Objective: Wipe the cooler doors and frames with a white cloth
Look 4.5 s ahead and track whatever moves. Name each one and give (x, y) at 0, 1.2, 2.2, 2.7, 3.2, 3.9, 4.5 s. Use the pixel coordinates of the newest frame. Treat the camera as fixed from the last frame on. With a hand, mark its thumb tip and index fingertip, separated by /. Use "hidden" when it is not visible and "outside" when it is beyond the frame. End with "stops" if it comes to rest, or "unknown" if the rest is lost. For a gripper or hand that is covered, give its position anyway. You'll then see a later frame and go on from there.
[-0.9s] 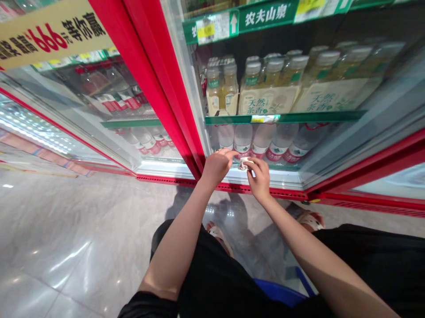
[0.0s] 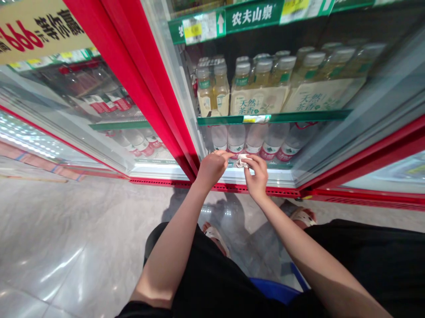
crumpled white cloth: (242, 161) (260, 166) (264, 168) (268, 166) (275, 164) (280, 162) (279, 165)
left hand: (224, 161)/(235, 155) (240, 162)/(246, 156) (249, 160)/(268, 147) (250, 161)/(271, 148) (254, 160)/(275, 147) (256, 159)/(277, 146) (264, 160)/(284, 148)
right hand: (247, 166)/(243, 161) (262, 170)/(259, 164) (266, 173)/(262, 166) (271, 171)/(267, 165) (278, 169)/(276, 163) (281, 169)/(279, 162) (283, 171)/(281, 165)

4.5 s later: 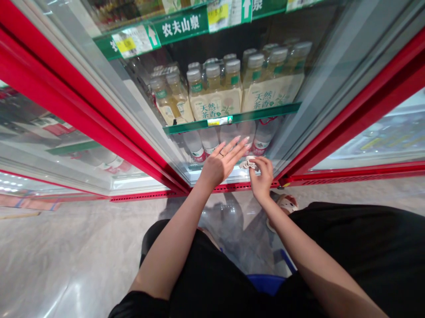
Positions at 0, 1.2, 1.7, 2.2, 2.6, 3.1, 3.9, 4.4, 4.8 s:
crumpled white cloth: (250, 163) (276, 157) (284, 156) (290, 157) (288, 160) (298, 158) (303, 160) (293, 165) (299, 164)
left hand: (232, 161)/(249, 146) (245, 161)/(263, 148) (252, 159)/(272, 147) (253, 160)/(272, 148) (255, 160)/(275, 148) (257, 161)/(277, 149) (252, 163)/(275, 151) stops
right hand: (254, 168)/(251, 162) (274, 162)/(275, 156) (282, 162)/(284, 155) (287, 161)/(290, 155) (287, 164)/(289, 157) (296, 161)/(301, 155) (300, 161)/(306, 157) (291, 165)/(296, 162) (295, 165)/(302, 161)

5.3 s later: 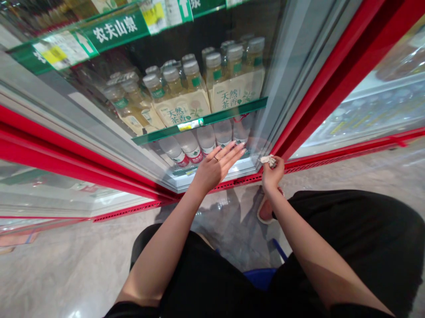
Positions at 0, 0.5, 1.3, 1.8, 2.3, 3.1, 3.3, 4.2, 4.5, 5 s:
crumpled white cloth: (268, 161) (262, 163) (249, 164) (246, 165) (238, 169) (231, 172) (229, 173) (223, 174) (226, 167) (217, 171)
left hand: (223, 167)/(244, 151) (219, 167)/(238, 152) (211, 170)/(228, 155) (204, 173)/(221, 156) (197, 176)/(211, 158) (180, 183)/(192, 165) (177, 186)/(189, 169) (170, 191)/(179, 173) (167, 192)/(177, 174) (165, 193)/(173, 173)
right hand: (264, 161)/(270, 157) (258, 163)/(264, 159) (246, 165)/(252, 161) (244, 166)/(249, 163) (236, 168)/(241, 166) (230, 167)/(234, 169) unknown

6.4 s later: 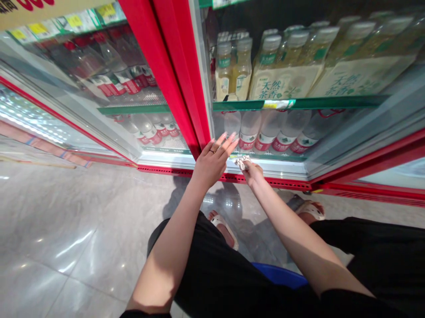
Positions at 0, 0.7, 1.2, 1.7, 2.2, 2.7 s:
crumpled white cloth: (242, 162) (236, 161) (239, 161) (229, 159) (226, 162) (223, 161)
left hand: (223, 159)/(237, 141) (212, 158)/(222, 138) (203, 157)/(213, 136) (205, 161)/(215, 142) (198, 160)/(209, 137) (197, 161)/(210, 139)
right hand: (247, 155)/(245, 158) (240, 155)/(239, 158) (241, 157)/(241, 159) (231, 154)/(230, 156) (228, 156)/(228, 158) (225, 154)/(224, 156)

